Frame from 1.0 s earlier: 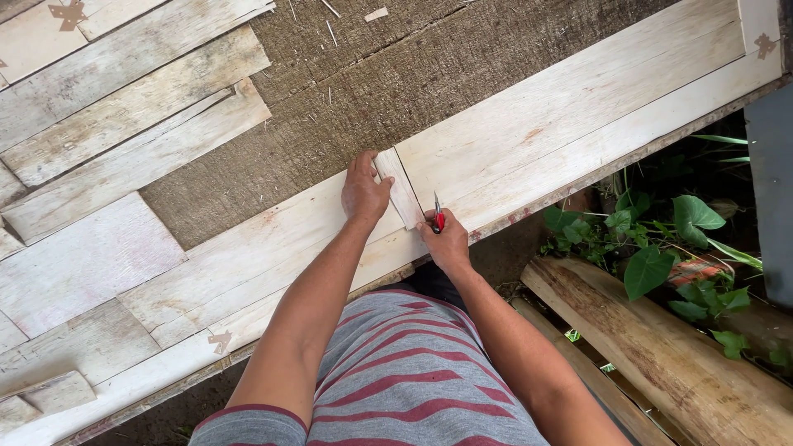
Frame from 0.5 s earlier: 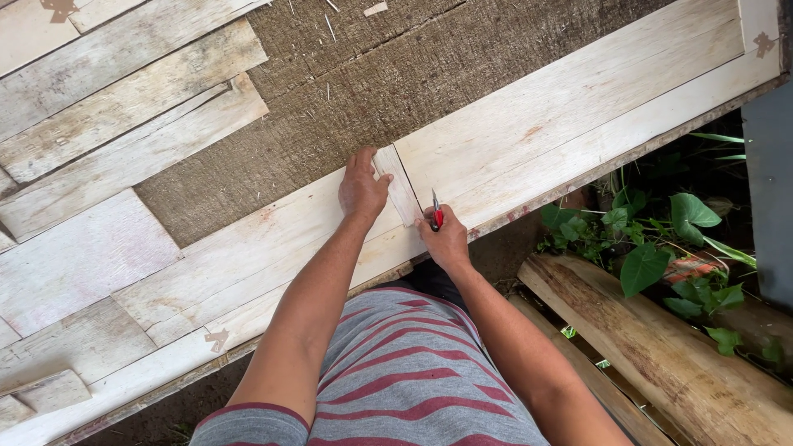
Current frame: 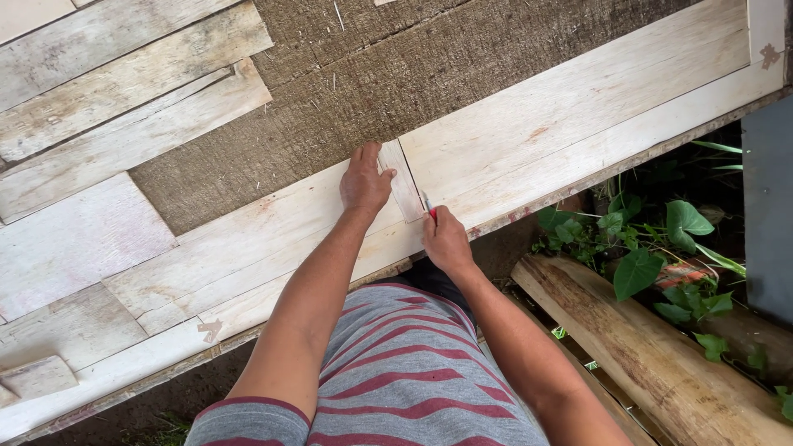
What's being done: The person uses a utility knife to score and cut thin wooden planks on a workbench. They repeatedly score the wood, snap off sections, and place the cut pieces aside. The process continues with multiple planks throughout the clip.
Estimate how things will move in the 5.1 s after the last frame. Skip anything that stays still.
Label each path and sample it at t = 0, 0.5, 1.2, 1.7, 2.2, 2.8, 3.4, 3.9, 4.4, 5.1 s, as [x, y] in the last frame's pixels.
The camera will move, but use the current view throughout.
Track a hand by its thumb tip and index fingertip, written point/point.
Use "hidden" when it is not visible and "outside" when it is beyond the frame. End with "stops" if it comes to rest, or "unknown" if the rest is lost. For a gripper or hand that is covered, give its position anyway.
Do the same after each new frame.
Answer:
red utility knife: [431, 211] [399, 159] [394, 158] [396, 165] [400, 174] [405, 184] [412, 196] [418, 209] [422, 221] [428, 236]
small pale rectangular wood piece: [403, 181] [388, 159] [387, 159] [390, 156] [392, 162] [398, 166] [400, 173] [403, 178] stops
right hand: [427, 216]/[431, 226] [397, 165]/[404, 172] [395, 166]/[402, 172] [400, 172]/[405, 179] [406, 183]/[409, 190] [411, 195]/[414, 199] [414, 209]/[419, 215] [418, 222]/[425, 227] [423, 233]/[429, 239] [430, 247]/[436, 252]

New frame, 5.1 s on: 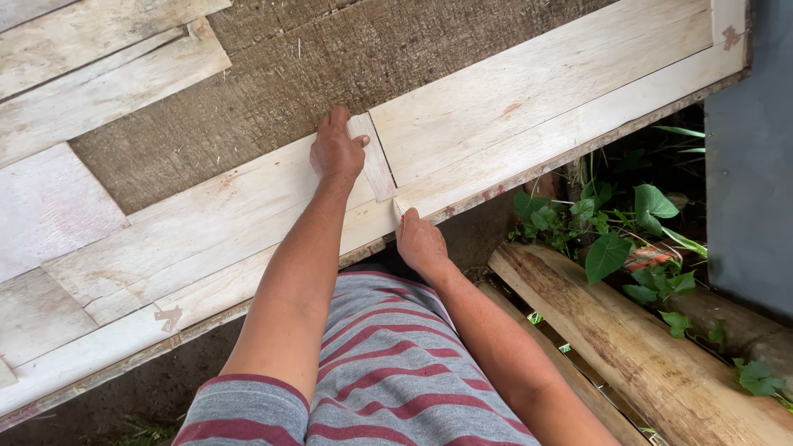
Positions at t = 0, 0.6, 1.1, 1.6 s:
red utility knife: [400, 214] [405, 197] [388, 189] [374, 49]
small pale rectangular wood piece: [374, 157] [371, 161] [364, 170] [321, 26]
left hand: [367, 138]/[348, 120] [360, 137]/[348, 122] [356, 137]/[345, 129] [304, 20]/outside
right hand: [402, 225]/[408, 230] [389, 200]/[395, 198] [371, 201]/[381, 197] [348, 62]/[353, 52]

